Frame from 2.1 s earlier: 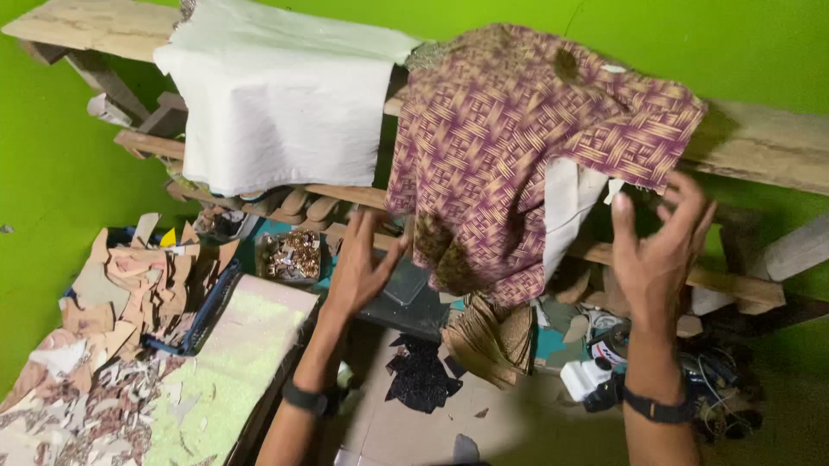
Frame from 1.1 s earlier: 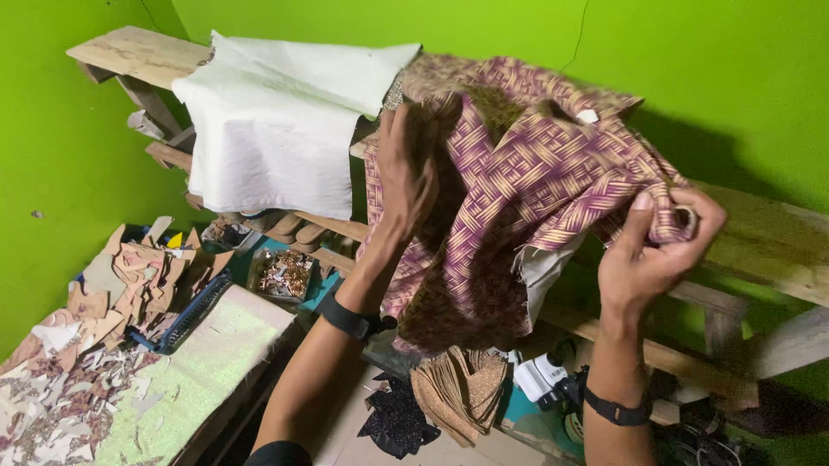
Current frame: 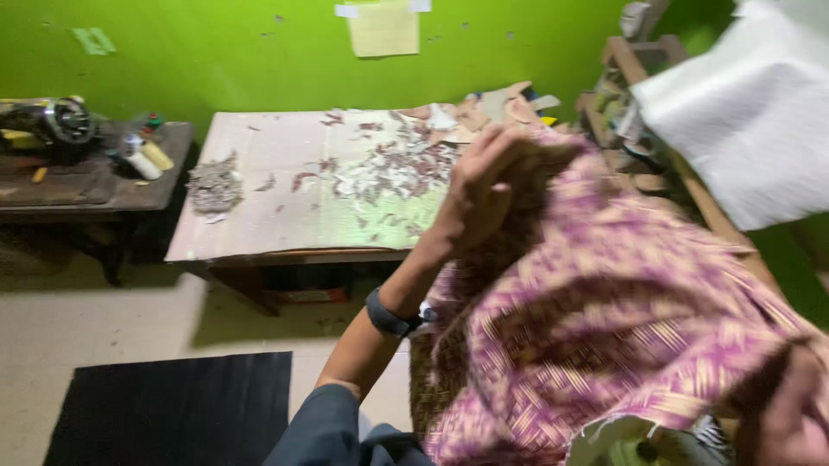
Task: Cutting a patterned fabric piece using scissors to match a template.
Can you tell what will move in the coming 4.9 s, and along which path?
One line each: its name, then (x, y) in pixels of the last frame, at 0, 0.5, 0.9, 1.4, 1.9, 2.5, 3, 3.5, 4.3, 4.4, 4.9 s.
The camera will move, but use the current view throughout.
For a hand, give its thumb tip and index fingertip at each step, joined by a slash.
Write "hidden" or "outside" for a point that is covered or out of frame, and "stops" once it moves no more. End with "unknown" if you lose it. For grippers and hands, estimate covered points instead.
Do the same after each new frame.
purple and tan patterned fabric: (609, 304) (424, 246) (452, 94) (429, 102) (434, 65) (401, 176) (399, 190) (420, 143) (425, 169) (426, 167) (431, 158)
left hand: (527, 162)/(529, 144) (409, 331)/(388, 236) (371, 186)/(369, 160) outside outside (336, 223)/(347, 205) (340, 236)/(348, 217) (335, 172)/(345, 148) (345, 203)/(342, 211) (343, 199)/(338, 201) (308, 194)/(294, 187)
right hand: (765, 323)/(770, 321) (491, 100)/(501, 108) outside (517, 15)/outside (538, 9)/outside (481, 188)/(485, 186) (454, 216)/(465, 220) (492, 140)/(505, 129) (472, 182)/(489, 183) (467, 194)/(487, 189) (503, 168)/(515, 165)

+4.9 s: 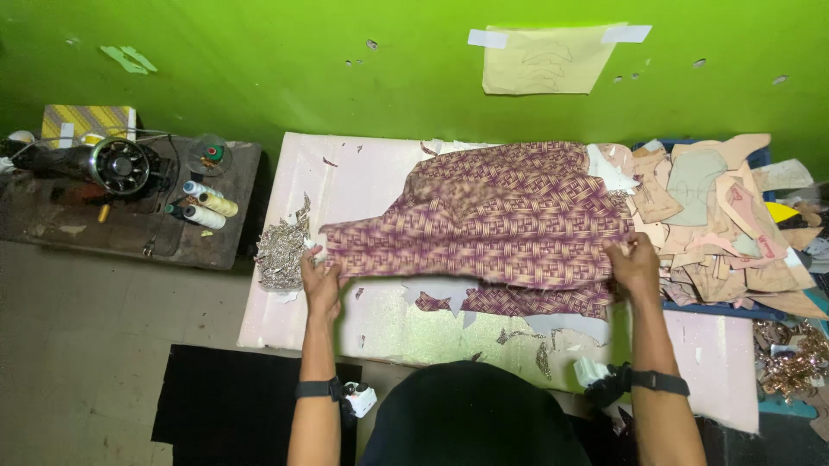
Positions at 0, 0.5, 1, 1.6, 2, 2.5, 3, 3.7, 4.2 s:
purple and tan patterned fabric: (505, 227) (498, 232) (497, 232) (481, 219) (481, 222) (454, 210) (463, 206) (445, 213) (433, 226)
left hand: (341, 261)/(325, 246) (382, 304)/(373, 287) (398, 246)/(399, 230) (367, 218)/(364, 215) (376, 231)/(364, 217) (367, 198)/(368, 197) (368, 163)/(355, 156) (373, 162)/(356, 141) (423, 248)/(407, 214)
right hand: (607, 244)/(626, 237) (516, 288)/(522, 275) (529, 225)/(529, 197) (498, 214)/(494, 216) (384, 203)/(395, 187) (389, 190)/(384, 169) (417, 157)/(419, 155) (479, 193)/(489, 168) (493, 237)/(519, 208)

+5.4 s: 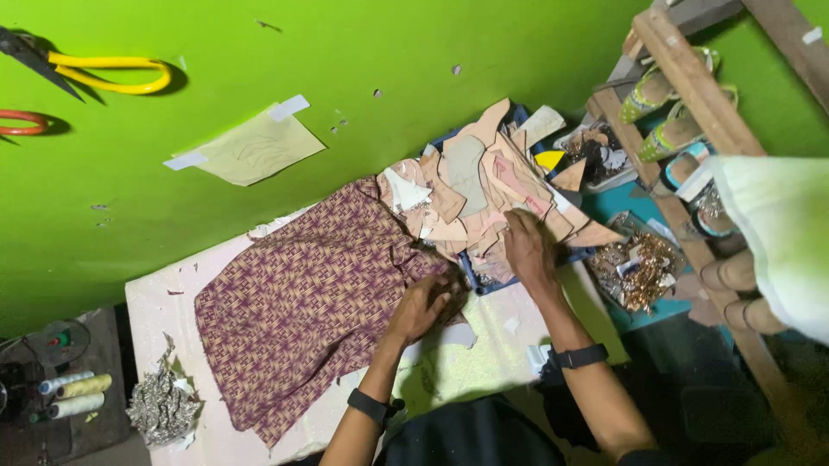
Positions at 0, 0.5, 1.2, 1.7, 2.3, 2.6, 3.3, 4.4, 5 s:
purple and tan patterned fabric: (317, 304) (316, 278) (286, 337) (286, 337) (286, 337) (286, 337) (286, 337) (286, 337) (344, 286)
small pink butterfly-shaped template: hidden (490, 232) (347, 338) (282, 358) (253, 362) (240, 360) (236, 356) (253, 445) hidden
scissors with red and yellow handles: (71, 67) (71, 67) (71, 67) (71, 67) (64, 21) outside (223, 369) (231, 442) (277, 423)
left hand: (446, 295)/(442, 279) (451, 285)/(441, 273) (353, 334)/(353, 321) (286, 368)/(289, 358) (255, 370)/(260, 359) (238, 367)/(249, 358) (250, 343)/(251, 348) (264, 423)/(266, 390) (245, 423)/(229, 427)
right hand: (504, 231)/(508, 213) (504, 232)/(506, 224) (372, 352)/(366, 338) (279, 199)/(284, 182) (208, 64)/(210, 20) (141, 68)/(165, 45) (294, 328)/(280, 350) (304, 430)/(282, 399) (303, 417)/(317, 406)

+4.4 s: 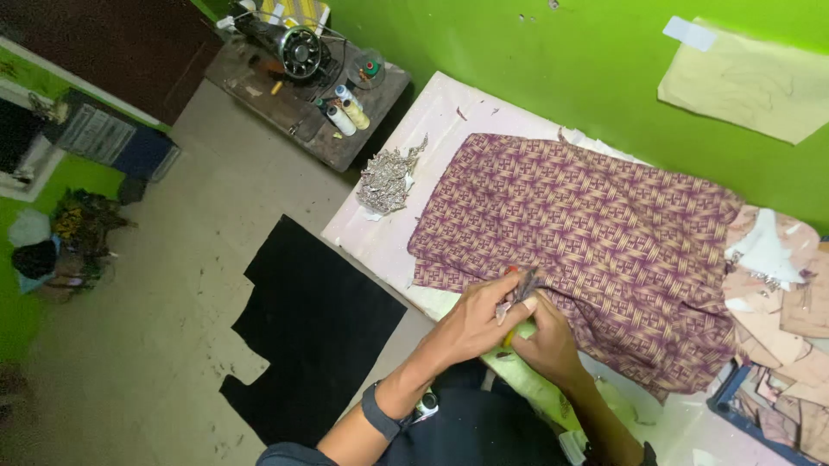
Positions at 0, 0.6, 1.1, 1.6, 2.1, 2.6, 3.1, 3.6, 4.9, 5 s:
purple and tan patterned fabric: (576, 252) (573, 239) (584, 261) (585, 255) (590, 251) (598, 252) (591, 245) (592, 208) (595, 246) (595, 250)
small pink butterfly-shaped template: (503, 309) hidden hidden hidden (440, 224) (452, 217) (462, 145) (465, 129) (441, 227) (435, 234)
scissors with red and yellow handles: (521, 298) (525, 311) (486, 300) (484, 283) (499, 261) (535, 242) (541, 241) (682, 231) (517, 236) (504, 236)
left hand: (531, 304)/(540, 278) (423, 271)/(409, 263) (435, 260)/(423, 254) (432, 256)/(427, 259) (464, 231)/(463, 231) (471, 219)/(463, 219) (490, 150)/(501, 145) (503, 139)/(519, 124) (444, 203)/(458, 232) (434, 215)/(453, 243)
right hand: (509, 329)/(513, 291) (509, 317)/(525, 320) (498, 322)/(510, 320) (493, 307)/(507, 308) (482, 290)/(516, 284) (517, 257)/(537, 255) (552, 260)/(561, 247) (680, 226)/(712, 230) (525, 251)/(539, 238) (518, 252)/(526, 242)

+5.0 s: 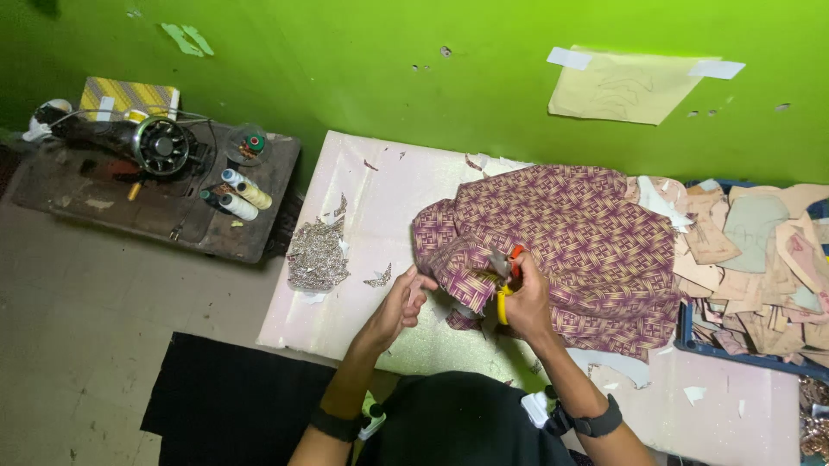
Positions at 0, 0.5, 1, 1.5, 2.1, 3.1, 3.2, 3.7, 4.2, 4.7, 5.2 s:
small pink butterfly-shaped template: (416, 287) (448, 291) (453, 272) (463, 275) (481, 266) hidden hidden (461, 288) (463, 278) (457, 284) (454, 287)
scissors with red and yellow handles: (506, 274) (492, 280) (495, 287) (505, 286) (538, 265) (490, 274) (480, 277) (473, 276) (490, 265) (485, 268) (478, 272)
left hand: (411, 269)/(434, 290) (438, 284)/(450, 282) (451, 270)/(459, 267) (461, 276)/(470, 272) (434, 277)/(441, 270) (452, 288)/(462, 272) (455, 292)/(463, 276) (456, 285)/(461, 270) (460, 293)/(466, 270) (449, 273)/(462, 275) (448, 273)/(462, 273)
right hand: (499, 281)/(505, 269) (482, 291)/(494, 276) (464, 307)/(483, 278) (479, 292)/(491, 280) (503, 276)/(519, 271) (487, 293)/(498, 265) (476, 299)/(489, 273) (478, 284)/(485, 268) (493, 278)/(496, 264) (487, 279)/(490, 267) (484, 281)/(487, 268)

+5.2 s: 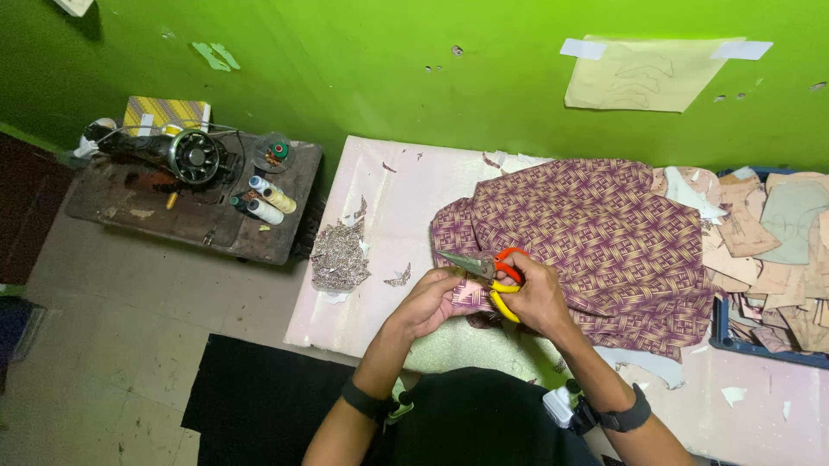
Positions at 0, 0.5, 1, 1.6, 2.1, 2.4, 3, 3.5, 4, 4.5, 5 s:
purple and tan patterned fabric: (579, 250) (578, 251) (574, 252) (559, 250) (563, 259) stops
small pink butterfly-shaped template: (468, 289) (470, 288) (479, 271) (467, 223) (478, 242) (479, 244) (477, 253) (475, 256) (480, 261) (490, 260) (502, 251)
scissors with red and yellow handles: (491, 273) (488, 272) (518, 268) (528, 258) (555, 244) (552, 245) (547, 248) (543, 250) (515, 279) (513, 270) (544, 251)
left hand: (461, 274)/(475, 274) (474, 289)/(482, 280) (466, 272)/(475, 258) (450, 231)/(457, 216) (463, 254)/(469, 239) (461, 252)/(469, 240) (466, 263)/(470, 249) (467, 269)/(471, 254) (469, 272)/(470, 260) (452, 251)/(465, 256) (457, 249)/(468, 258)
right hand: (498, 282)/(501, 269) (496, 289)/(497, 269) (501, 282)/(524, 274) (499, 275)/(507, 263) (506, 250)/(530, 247) (506, 251)/(530, 250) (502, 255)/(526, 253) (501, 258)/(525, 254) (504, 275)/(513, 261) (498, 277)/(506, 267) (510, 261)/(520, 267)

